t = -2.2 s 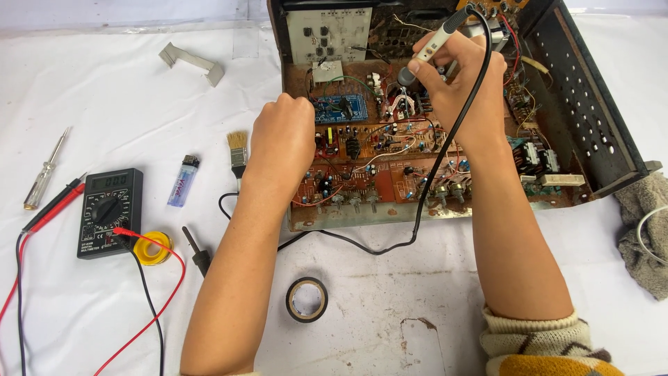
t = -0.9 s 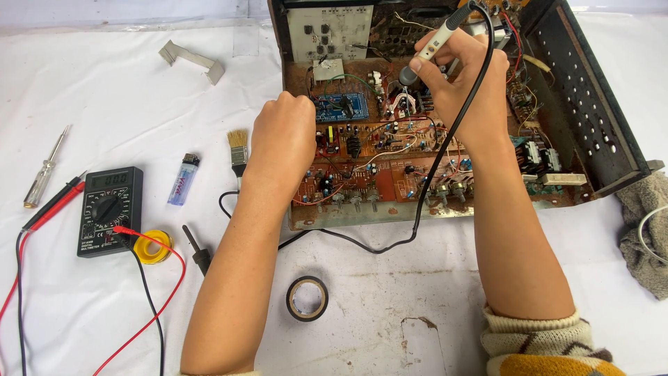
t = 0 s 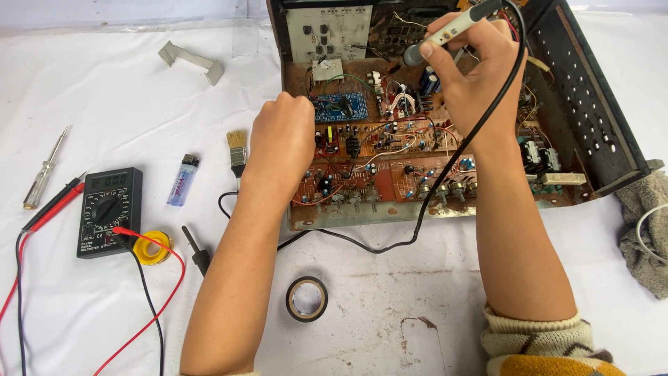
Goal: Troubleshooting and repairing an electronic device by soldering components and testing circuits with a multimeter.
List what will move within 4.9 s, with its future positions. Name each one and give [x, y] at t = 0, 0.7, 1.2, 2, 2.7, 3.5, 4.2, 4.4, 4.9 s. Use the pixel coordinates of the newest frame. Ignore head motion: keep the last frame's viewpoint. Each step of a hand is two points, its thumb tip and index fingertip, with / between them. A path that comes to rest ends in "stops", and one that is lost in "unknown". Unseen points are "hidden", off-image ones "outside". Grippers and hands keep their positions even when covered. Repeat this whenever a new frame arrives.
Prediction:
soldering iron with white and grey handle: [438, 39] [455, 24] [430, 49] [425, 51] [423, 52] [425, 51] stops
right hand: [426, 49]/[431, 30] [438, 28]/[451, 10] [418, 57]/[424, 46] [413, 61]/[418, 50] [413, 62]/[420, 65] [412, 60]/[418, 46] [414, 59]/[420, 41] stops

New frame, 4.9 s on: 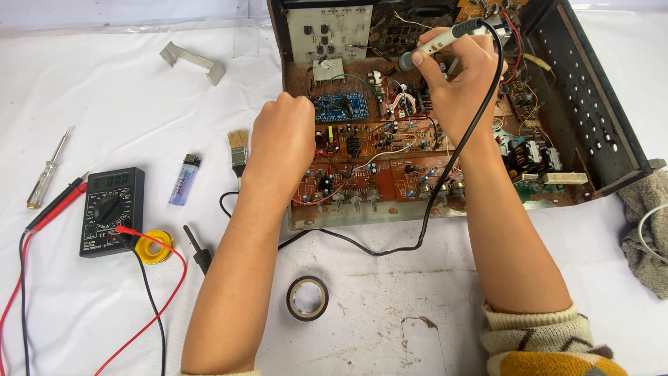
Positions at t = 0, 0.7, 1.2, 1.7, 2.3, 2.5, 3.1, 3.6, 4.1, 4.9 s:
right hand: [417, 57]/[423, 42] [416, 58]/[420, 48] [412, 62]/[418, 66] [409, 64]/[414, 60] [413, 63]/[417, 54] [413, 63]/[418, 44] [413, 63]/[417, 49] [411, 66]/[414, 61] [415, 62]/[420, 45] [417, 60]/[422, 53]

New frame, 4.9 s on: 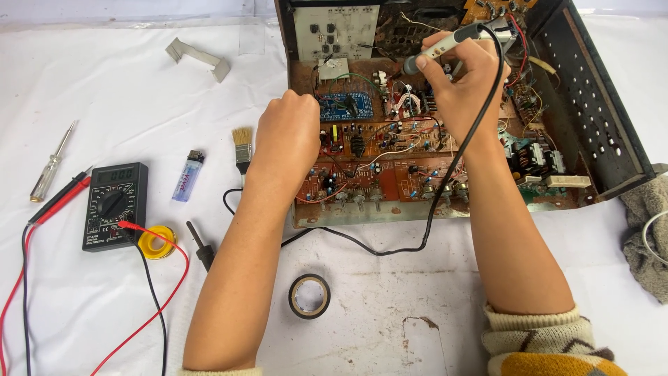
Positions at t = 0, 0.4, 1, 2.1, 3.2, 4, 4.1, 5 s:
soldering iron with white and grey handle: [433, 51] [431, 53] [426, 56] [436, 49] [429, 53] [427, 47] [423, 53] [364, 93]
left hand: [296, 134]/[303, 131] [298, 132]/[304, 130] [310, 126]/[314, 125] [297, 132]/[305, 129] [302, 138]/[302, 127] [300, 133]/[307, 131] stops
right hand: [422, 59]/[428, 53] [418, 62]/[422, 58] [421, 60]/[426, 49] [424, 60]/[429, 45] [418, 55]/[423, 42] [410, 53]/[418, 48] [408, 54]/[416, 45] [346, 106]/[352, 93]

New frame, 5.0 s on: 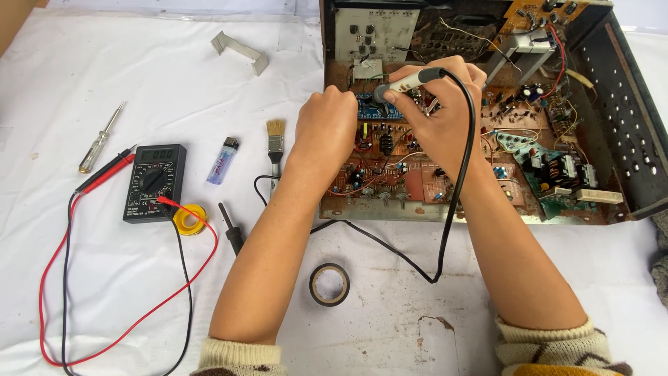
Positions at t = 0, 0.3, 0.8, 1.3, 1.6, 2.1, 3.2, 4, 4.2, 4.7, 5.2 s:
soldering iron with white and grey handle: [402, 85] [399, 85] [401, 86] [405, 82] [403, 80] [408, 80] [581, 38] [566, 42] [579, 41] [624, 43] outside
right hand: [382, 97]/[390, 84] [381, 97]/[389, 86] [379, 98]/[388, 86] [386, 90]/[393, 84] [384, 88]/[393, 83] [387, 91]/[399, 73] [567, 44]/[593, 36] [551, 47]/[563, 52] [569, 46]/[597, 44] [639, 9]/outside [648, 23]/outside

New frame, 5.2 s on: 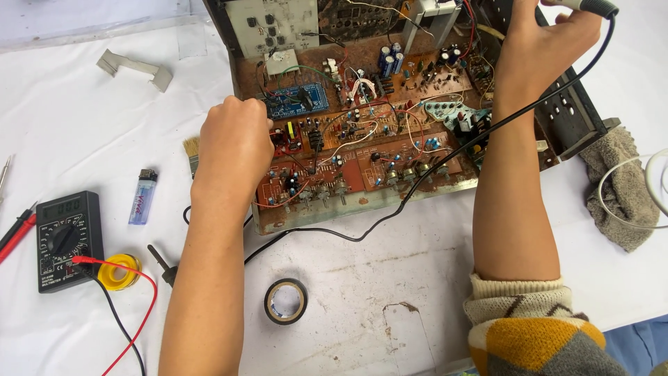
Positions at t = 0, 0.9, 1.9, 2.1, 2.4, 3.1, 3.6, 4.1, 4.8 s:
soldering iron with white and grey handle: [553, 2] [517, 7] [518, 7] [517, 7] [514, 9] [523, 8] [516, 4] [453, 9] [289, 51]
left hand: [263, 128]/[255, 133] [264, 133]/[254, 137] [265, 132]/[256, 137] [266, 133]/[256, 138] [266, 134]/[256, 139] [268, 131]/[256, 137] [269, 132]/[258, 138] [264, 118]/[255, 131] [241, 46]/[303, 77]
right hand: outside outside outside outside outside outside/[533, 8] outside/[519, 2] [421, 5]/outside [290, 105]/[276, 42]

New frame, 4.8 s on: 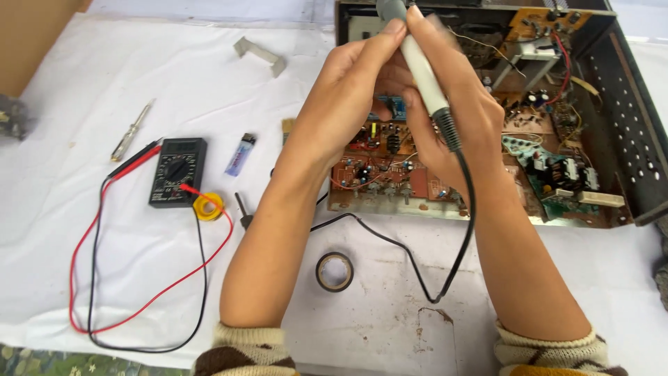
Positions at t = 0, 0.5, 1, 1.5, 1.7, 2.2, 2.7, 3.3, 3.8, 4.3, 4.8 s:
soldering iron with white and grey handle: [411, 50] [302, 24] [84, 139] [139, 139] [151, 149] [151, 149] [141, 143] [231, 63] [243, 68] stops
red and black multimeter probes: [136, 160] [136, 160] [136, 160] [136, 160] [105, 161] [91, 158] [123, 160] [223, 79] [225, 92] [298, 62] hidden
left hand: [395, 33]/[421, 71] outside/[320, 16] [88, 148]/[69, 150] [132, 153]/[123, 158] [118, 147]/[130, 148] [85, 171]/[73, 166] [134, 169]/[122, 178] [223, 87]/[216, 95] [230, 95]/[214, 90] [293, 29]/[319, 83] [385, 10]/[383, 21]
right hand: [400, 94]/[418, 36] [392, 99]/[433, 30] [491, 50]/outside [473, 60]/[488, 20] [497, 52]/[491, 79] [480, 62]/[486, 59] [474, 61]/[490, 30] [514, 47]/[522, 21] [570, 38]/[557, 17] [370, 123]/[369, 121] [437, 103]/[433, 108]

